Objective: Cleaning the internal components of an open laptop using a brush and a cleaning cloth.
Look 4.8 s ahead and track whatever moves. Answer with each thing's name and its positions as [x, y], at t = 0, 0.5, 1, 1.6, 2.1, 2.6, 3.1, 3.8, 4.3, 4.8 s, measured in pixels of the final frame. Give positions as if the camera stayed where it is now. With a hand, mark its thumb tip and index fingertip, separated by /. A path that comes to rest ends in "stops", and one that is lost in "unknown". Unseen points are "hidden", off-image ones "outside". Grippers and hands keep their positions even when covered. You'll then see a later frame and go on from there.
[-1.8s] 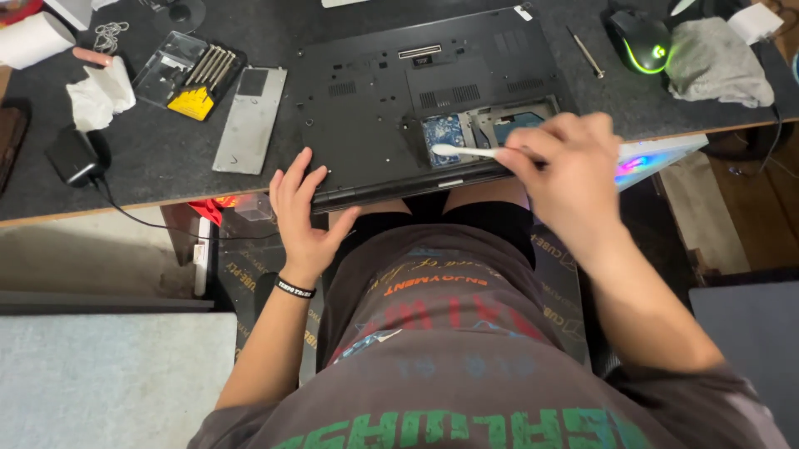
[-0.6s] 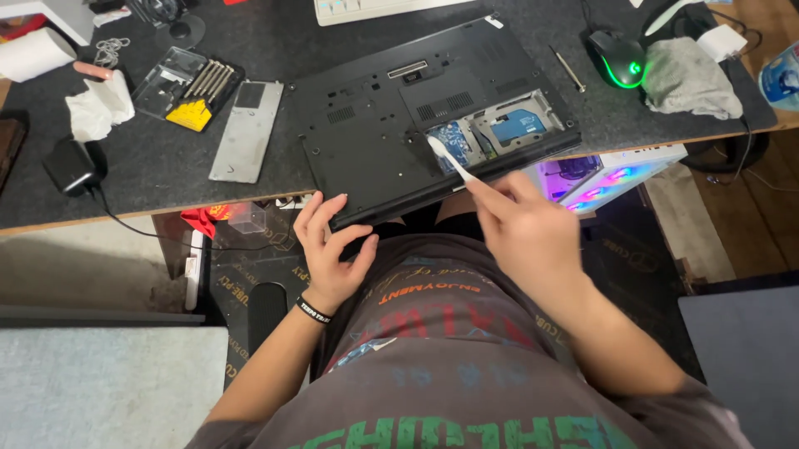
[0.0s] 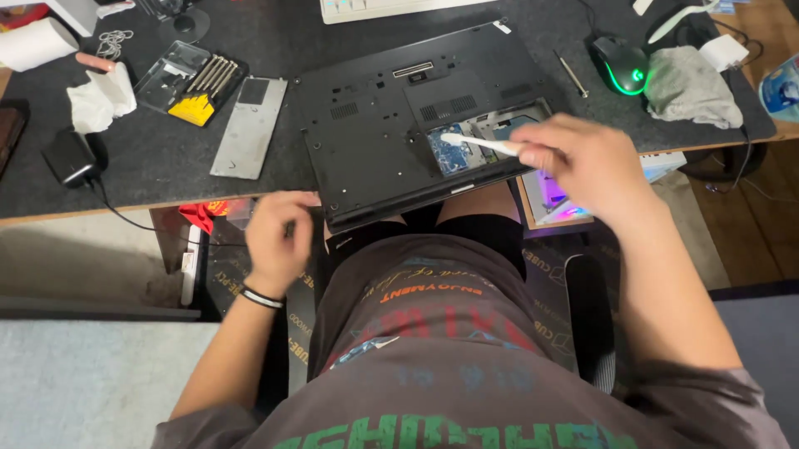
white and pink toothbrush: [509, 148] [497, 135] [505, 168] [502, 174] [494, 132] [484, 147] [494, 143] [467, 189] [459, 202] [466, 205]
left hand: [307, 207]/[309, 227] [291, 185]/[347, 179] [375, 212]/[413, 192] [358, 217]/[377, 182] [299, 196]/[328, 186] [294, 191]/[320, 175] [296, 197]/[330, 180] [292, 197]/[345, 183] [292, 200]/[341, 181] [290, 200]/[337, 182]
right hand: [519, 157]/[519, 146] [503, 143]/[500, 133] [510, 185]/[512, 171] [513, 190]/[509, 183] [511, 136]/[494, 123] [492, 152]/[485, 143] [512, 137]/[495, 134] [485, 201]/[476, 182] [474, 223]/[463, 205] [485, 223]/[472, 209]

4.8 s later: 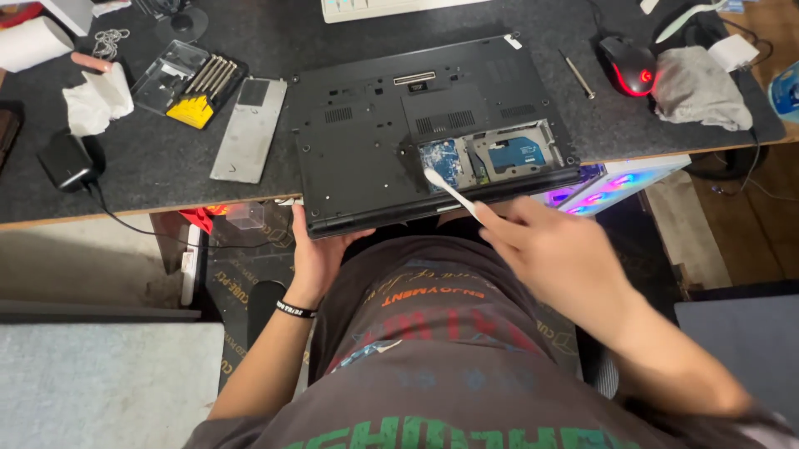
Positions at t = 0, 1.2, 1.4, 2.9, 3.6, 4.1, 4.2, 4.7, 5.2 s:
white and pink toothbrush: [473, 210] [556, 150] [574, 147] [498, 206] [513, 202] [505, 197] [522, 219] [501, 200] [505, 226]
right hand: [492, 229]/[479, 214] [560, 175]/[565, 147] [577, 196]/[587, 164] [492, 227]/[485, 200] [520, 209]/[506, 195] [509, 210]/[496, 192] [523, 230]/[510, 212] [502, 211]/[489, 193] [506, 241]/[495, 220]

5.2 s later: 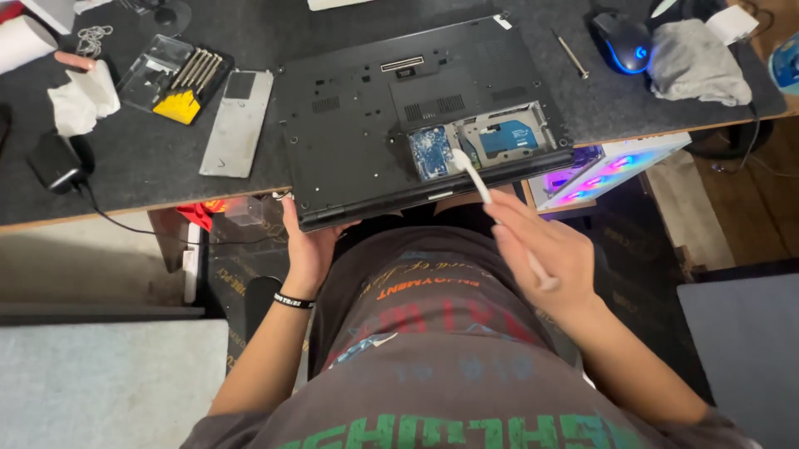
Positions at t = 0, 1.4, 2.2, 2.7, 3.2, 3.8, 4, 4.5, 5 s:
white and pink toothbrush: [497, 215] [488, 214] [455, 212] [467, 229] [453, 194] [520, 189] [538, 149] [428, 178] [433, 185]
left hand: [284, 200]/[325, 180] [280, 200]/[318, 179] [284, 199]/[336, 181] [283, 198]/[345, 185] [284, 199]/[343, 183] [271, 202]/[350, 192] [322, 209]/[327, 197] [453, 297]/[434, 193] [494, 303]/[467, 189]
right hand: [498, 229]/[486, 208] [489, 227]/[474, 211] [461, 221]/[443, 207] [475, 240]/[459, 223] [458, 206]/[440, 191] [525, 205]/[529, 188] [570, 222]/[551, 154] [423, 251]/[436, 218] [465, 195]/[464, 183]

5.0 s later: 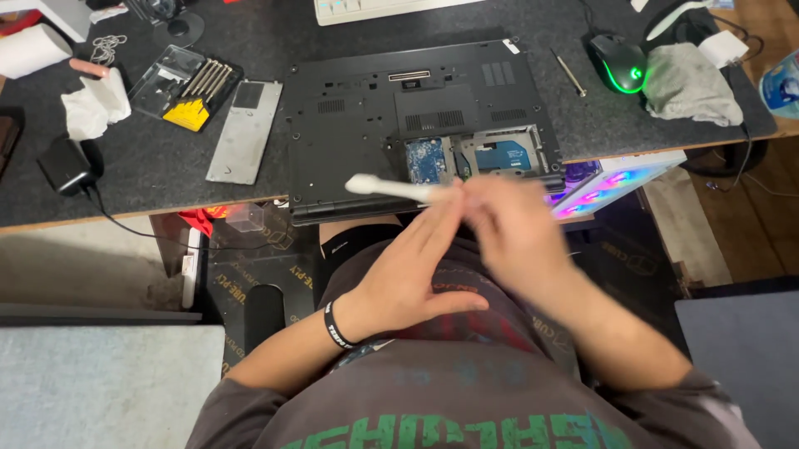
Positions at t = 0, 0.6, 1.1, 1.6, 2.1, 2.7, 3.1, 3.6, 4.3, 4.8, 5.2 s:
white and pink toothbrush: [431, 193] [484, 131] [475, 136] [501, 131] [510, 140] [436, 199] [444, 194] [346, 197] [292, 153] [279, 160] [275, 158]
grey cleaning cloth: [690, 85] [690, 85] [690, 85] [690, 85] [690, 85] [690, 85] [690, 85] [690, 85] [522, 91] [435, 173] [415, 144]
left hand: [489, 310]/[463, 198] [326, 207]/[331, 202] [335, 210]/[333, 200] [333, 208]/[333, 199] [335, 211]/[334, 200] [492, 287]/[464, 180] [492, 299]/[472, 187] [427, 281]/[374, 195] [322, 205]/[323, 181] [312, 214]/[313, 186] [311, 211]/[311, 184]
right hand: [462, 204]/[461, 192] [495, 133]/[499, 125] [481, 139]/[486, 133] [509, 129]/[513, 124] [519, 139]/[523, 131] [482, 202]/[466, 233] [451, 260]/[466, 216] [579, 144]/[585, 124] [540, 91]/[542, 54] [434, 176]/[417, 170] [409, 165]/[395, 160]

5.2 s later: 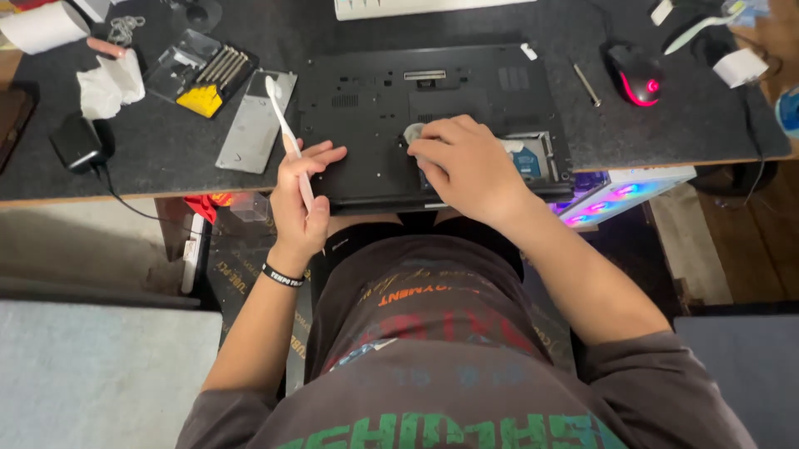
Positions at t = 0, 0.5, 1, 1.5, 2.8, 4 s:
grey cleaning cloth: [431, 140] [419, 160] [404, 169] [436, 146] [462, 107] [708, 84]
right hand: [424, 160]/[410, 155] [414, 177]/[404, 158] [404, 179]/[384, 172] [424, 145]/[417, 141] [459, 118]/[461, 98] [697, 87]/[700, 62]

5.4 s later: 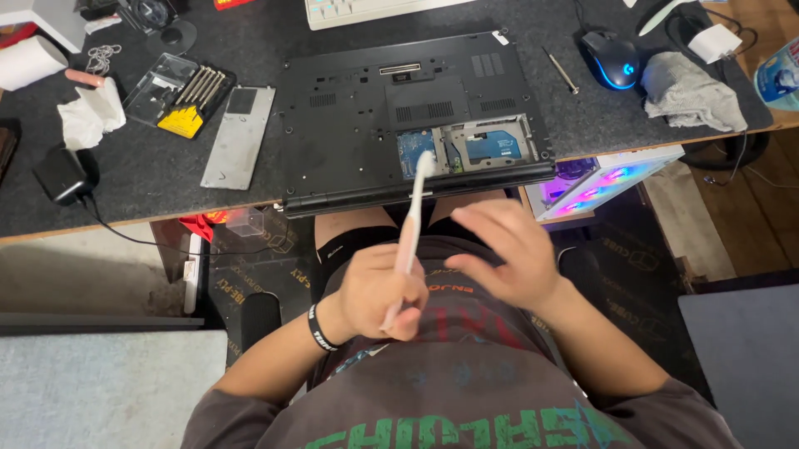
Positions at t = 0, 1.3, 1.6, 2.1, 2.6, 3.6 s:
white and pink toothbrush: [409, 237] [438, 233] [436, 226] [460, 212] [467, 195] [446, 206]
left hand: [424, 320]/[419, 310] [477, 347]/[455, 300] [474, 307]/[452, 294] [424, 269]/[427, 240] [421, 266]/[423, 256] [344, 198]/[298, 156]
right hand: [446, 257]/[458, 212] [417, 240]/[420, 214] [408, 240]/[418, 207] [442, 210]/[445, 196] [449, 196]/[450, 185] [432, 198]/[432, 200]

